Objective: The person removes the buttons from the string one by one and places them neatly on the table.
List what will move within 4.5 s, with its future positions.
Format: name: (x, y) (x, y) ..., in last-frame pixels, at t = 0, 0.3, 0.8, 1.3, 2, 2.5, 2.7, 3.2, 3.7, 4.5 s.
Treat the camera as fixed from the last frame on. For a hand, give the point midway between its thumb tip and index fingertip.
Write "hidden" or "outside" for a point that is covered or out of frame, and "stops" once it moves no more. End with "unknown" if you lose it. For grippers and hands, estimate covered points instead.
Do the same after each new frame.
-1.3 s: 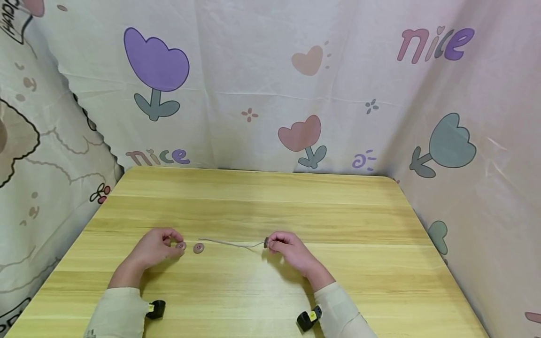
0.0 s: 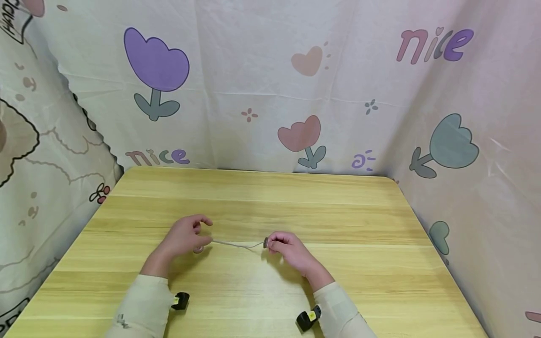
thin string: (237, 245) (237, 246) (238, 246) (244, 246) (258, 244) (261, 244) (261, 242) (260, 242) (257, 242) (255, 240)
left hand: (204, 234) (212, 233) (222, 231) (236, 234) (248, 245) (254, 248) (253, 247) (250, 246) (258, 244) (258, 246)

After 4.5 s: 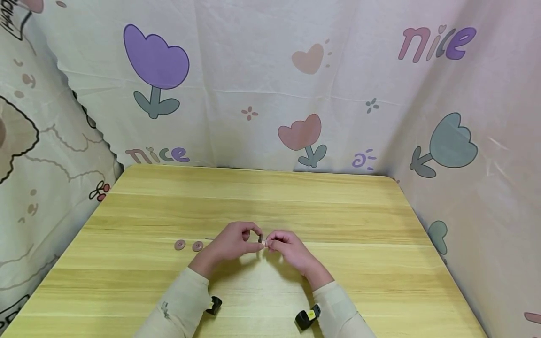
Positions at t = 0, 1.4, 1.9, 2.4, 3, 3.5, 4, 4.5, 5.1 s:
dark brown button: (260, 238) (242, 230) (235, 228) (228, 226) (221, 225) (212, 223) (203, 223) (196, 223) (186, 222)
thin string: (254, 239) (251, 234) (246, 233) (242, 232) (239, 231) (237, 232) stops
left hand: (257, 245) (237, 234) (230, 232) (223, 230) (215, 229) (207, 228) (198, 227) (191, 228) (181, 225)

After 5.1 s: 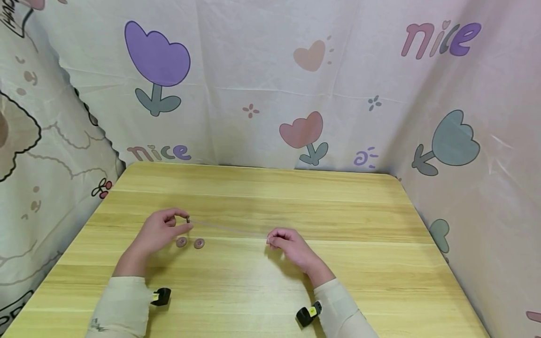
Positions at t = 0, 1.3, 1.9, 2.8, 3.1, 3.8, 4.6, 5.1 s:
dark brown button: (188, 220) (170, 231) (167, 240) stops
thin string: (235, 229) (237, 241) stops
left hand: (183, 223) (164, 234) (161, 245) (159, 245) (159, 244) (160, 241) (181, 223) (202, 220)

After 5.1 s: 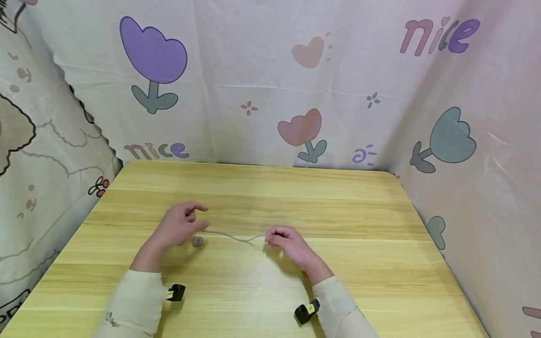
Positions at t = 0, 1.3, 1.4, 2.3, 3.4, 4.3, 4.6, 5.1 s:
thin string: (236, 238) (259, 236) (260, 236) (259, 231) (258, 229) (259, 231) (258, 229) (254, 229)
dark red button: hidden hidden hidden hidden (274, 236) (265, 244) (266, 241) (264, 239)
left hand: (201, 219) (249, 233) (251, 234) (252, 234) (252, 231) (255, 232) (253, 230) (248, 230)
right hand: (261, 241) (261, 241) (262, 241) (259, 240) (259, 237) (251, 246) (253, 244) (256, 245)

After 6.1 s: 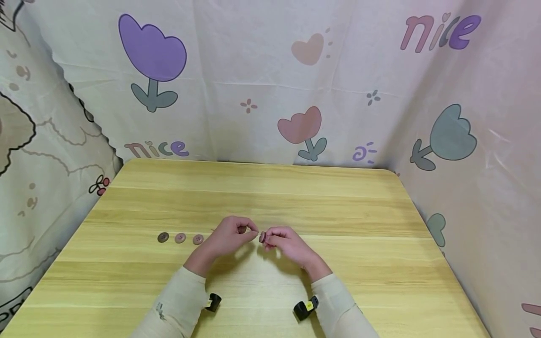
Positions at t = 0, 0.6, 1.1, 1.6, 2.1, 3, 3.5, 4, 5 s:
pink button: (262, 238) (261, 238) (261, 237) (260, 236) (258, 234) (245, 226) (237, 219) (230, 215) (206, 213)
thin string: (257, 233) (256, 232) (254, 236) (253, 235) (252, 234) (250, 230) (245, 225) (241, 223) (235, 223)
left hand: (251, 236) (251, 235) (259, 238) (259, 243) (255, 241) (241, 230) (235, 224) (227, 220) (202, 217)

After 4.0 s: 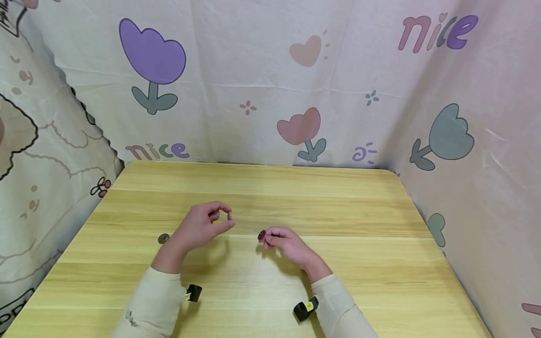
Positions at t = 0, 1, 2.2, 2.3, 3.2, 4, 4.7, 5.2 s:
pink button: (229, 216) (205, 213) (182, 215) (181, 217) (176, 226) (189, 247) (192, 258) (194, 257)
thin string: (241, 223) (235, 224) (227, 226) (227, 226) (234, 238) stops
left hand: (226, 221) (201, 218) (177, 219) (176, 221) (170, 230) (184, 251) (188, 262) (190, 263)

